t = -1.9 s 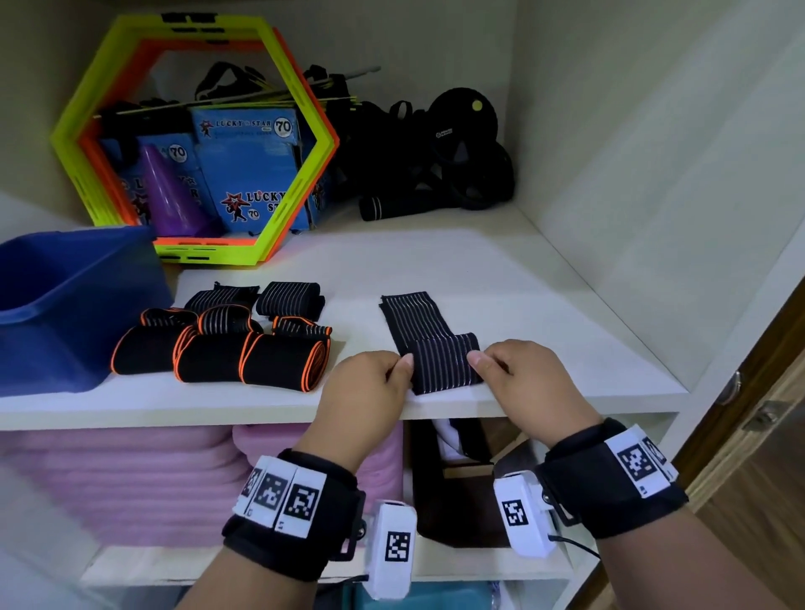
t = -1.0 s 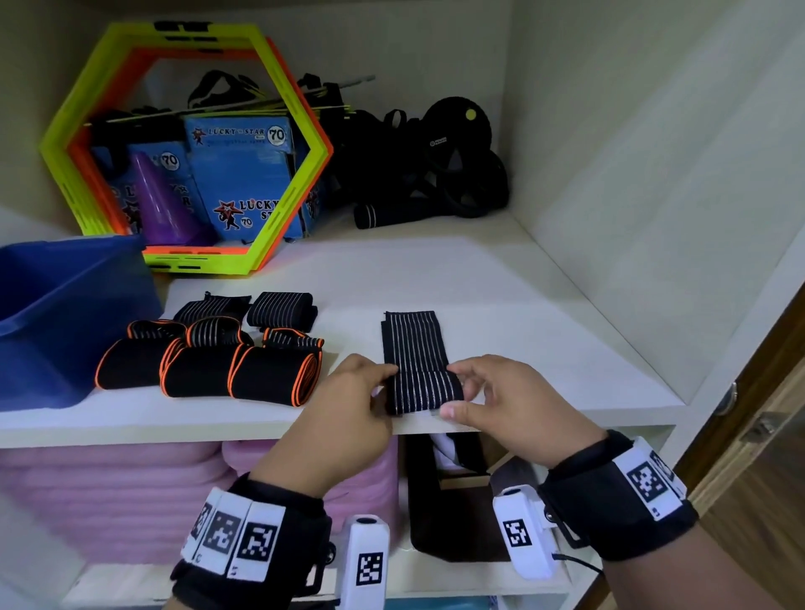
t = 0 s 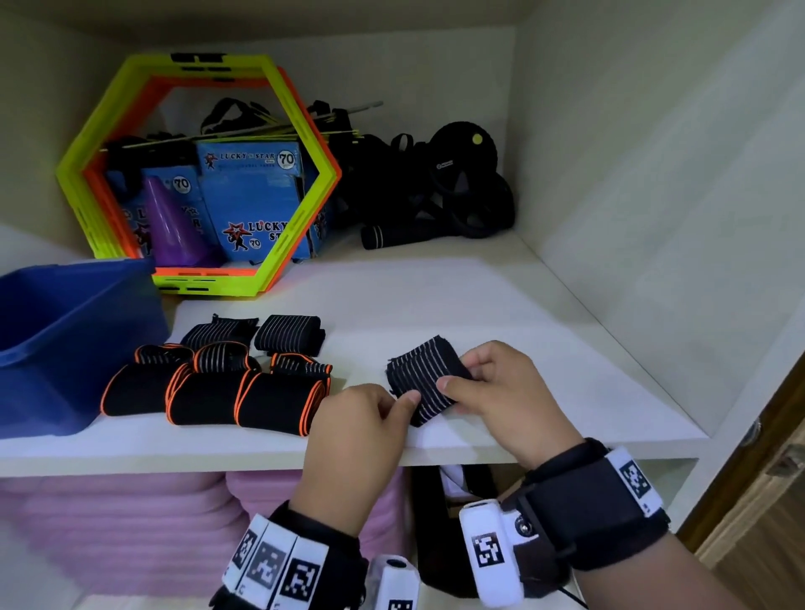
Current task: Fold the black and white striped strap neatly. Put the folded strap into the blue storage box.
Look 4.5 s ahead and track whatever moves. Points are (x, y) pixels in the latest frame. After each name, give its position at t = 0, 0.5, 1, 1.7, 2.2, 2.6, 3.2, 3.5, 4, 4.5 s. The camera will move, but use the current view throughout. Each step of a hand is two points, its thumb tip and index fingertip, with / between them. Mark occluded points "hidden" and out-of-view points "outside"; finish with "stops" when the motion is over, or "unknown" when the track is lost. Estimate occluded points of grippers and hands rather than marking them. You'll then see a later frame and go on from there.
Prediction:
black and white striped strap: (425, 377) (418, 392) (432, 380) (449, 412) (387, 367) (347, 341) hidden hidden hidden hidden
black strap with orange trim: (209, 390) (209, 390) (209, 390) (209, 390) (209, 390) (209, 390) (209, 390) (209, 390) (207, 396) (173, 323)
blue storage box: (69, 345) (69, 345) (69, 345) (69, 345) (69, 345) (69, 345) (69, 345) (69, 345) (60, 352) (53, 351)
left hand: (416, 389)/(393, 429) (426, 420)/(414, 364) (432, 404)/(411, 346) (439, 394)/(431, 372) (249, 383)/(251, 368) (228, 402)/(227, 375) outside outside outside outside
right hand: (437, 380)/(458, 371) (443, 407)/(437, 367) (449, 394)/(448, 345) (467, 410)/(469, 410) (418, 350)/(413, 352) (375, 322)/(369, 324) (183, 352)/(190, 329) (188, 402)/(194, 358) (195, 416)/(190, 373) (147, 353)/(151, 294)

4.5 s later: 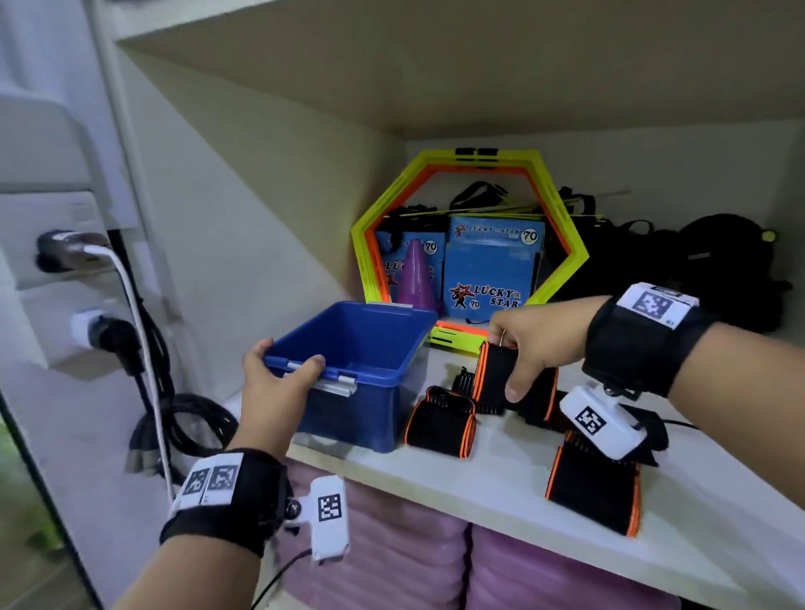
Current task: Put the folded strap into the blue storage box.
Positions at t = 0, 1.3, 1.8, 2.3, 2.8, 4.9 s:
black strap with orange trim: (516, 382) hidden hidden (328, 378) stops
blue storage box: (355, 372) (376, 399) (374, 398) (372, 397) (363, 383) (380, 389)
left hand: (324, 353)/(280, 339) (281, 360)/(289, 332) unknown

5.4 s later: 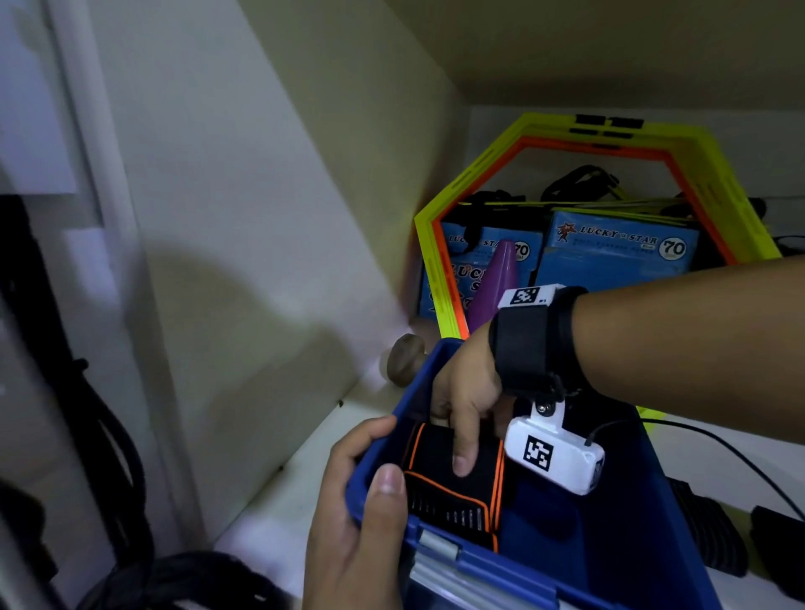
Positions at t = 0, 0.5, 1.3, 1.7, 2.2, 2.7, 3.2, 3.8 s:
black and white striped strap: (707, 531) (707, 531) (707, 531) (697, 530) (692, 441) (518, 372) (484, 406) (472, 419)
blue storage box: (535, 516) (545, 532) (504, 501) (506, 502) (519, 510) (525, 519) (535, 538) (539, 550)
left hand: (406, 502)/(409, 432) (401, 506)/(411, 440) (357, 453)/(387, 423) (359, 451)/(384, 420) (374, 467)/(392, 423) (387, 480)/(396, 425) (394, 506)/(404, 426) (390, 510)/(400, 426)

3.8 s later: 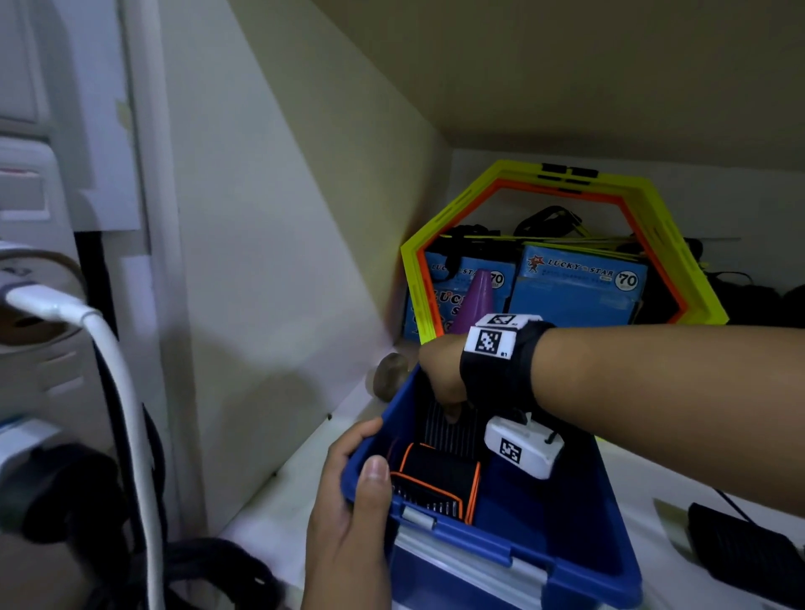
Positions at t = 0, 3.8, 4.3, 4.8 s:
black and white striped strap: outside outside outside (726, 421)
blue storage box: (497, 516) (380, 467) (373, 459) (462, 487)
left hand: (380, 485)/(387, 424) (242, 443)/(252, 421) (267, 424)/(278, 407) (347, 446)/(361, 415)
right hand: (450, 418)/(441, 386) outside/(795, 522) unknown

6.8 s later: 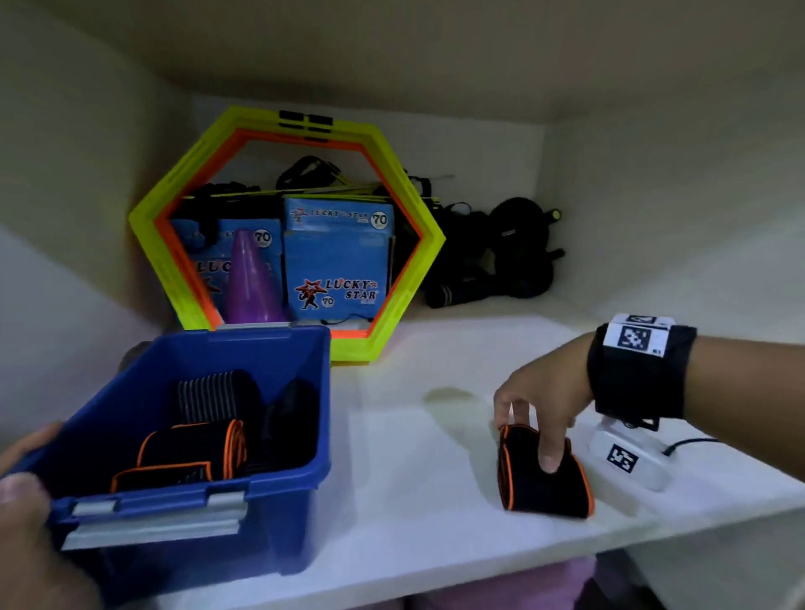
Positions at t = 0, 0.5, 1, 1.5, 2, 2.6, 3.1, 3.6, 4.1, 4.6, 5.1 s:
black strap with orange trim: (543, 474) (532, 467) (343, 311) (296, 404) (302, 411) (302, 411) (302, 411) (302, 411) (341, 405) (336, 417) (355, 418)
blue storage box: (189, 459) (183, 453) (209, 458) (189, 469) (187, 472) (219, 460) (294, 454) (350, 449) (342, 453) (344, 459) (369, 455)
left hand: outside (19, 479)/(42, 451) (3, 477)/(46, 426) (8, 489)/(46, 433) (4, 481)/(47, 430) (3, 481)/(45, 424) (77, 495)/(74, 470) (179, 462)/(153, 416) (183, 462)/(168, 416) (190, 463)/(174, 422) (197, 454)/(193, 405)
right hand: (551, 469)/(506, 438) (541, 491)/(517, 462) (348, 324)/(303, 297) (270, 349)/(240, 371) (248, 377)/(231, 372) (289, 336)/(271, 336) (387, 340)/(365, 350) (375, 423)/(364, 415) (326, 390)/(322, 400) (320, 395)/(299, 390) (417, 359)/(405, 342)

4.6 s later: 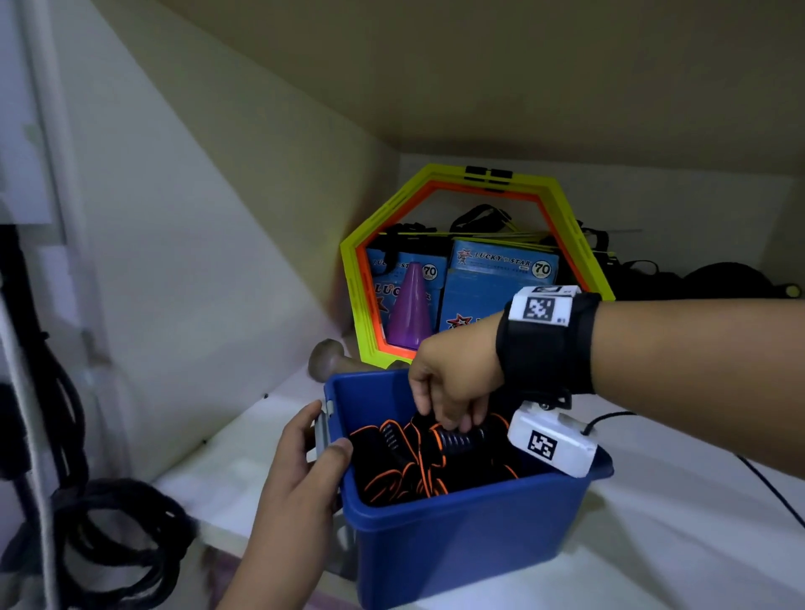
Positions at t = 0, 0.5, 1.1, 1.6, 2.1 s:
black strap with orange trim: (459, 450) (477, 457) (477, 457) (625, 492) (643, 493)
blue storage box: (459, 488) (483, 497) (649, 538) stops
left hand: (344, 440)/(342, 405) (349, 435)/(355, 397) (503, 450)/(529, 417) (500, 445)/(526, 415) (493, 449)/(524, 417)
right hand: (450, 422)/(433, 412) (554, 420)/(544, 399) (716, 456)/(699, 432) (672, 474)/(643, 431) (660, 487)/(640, 458)

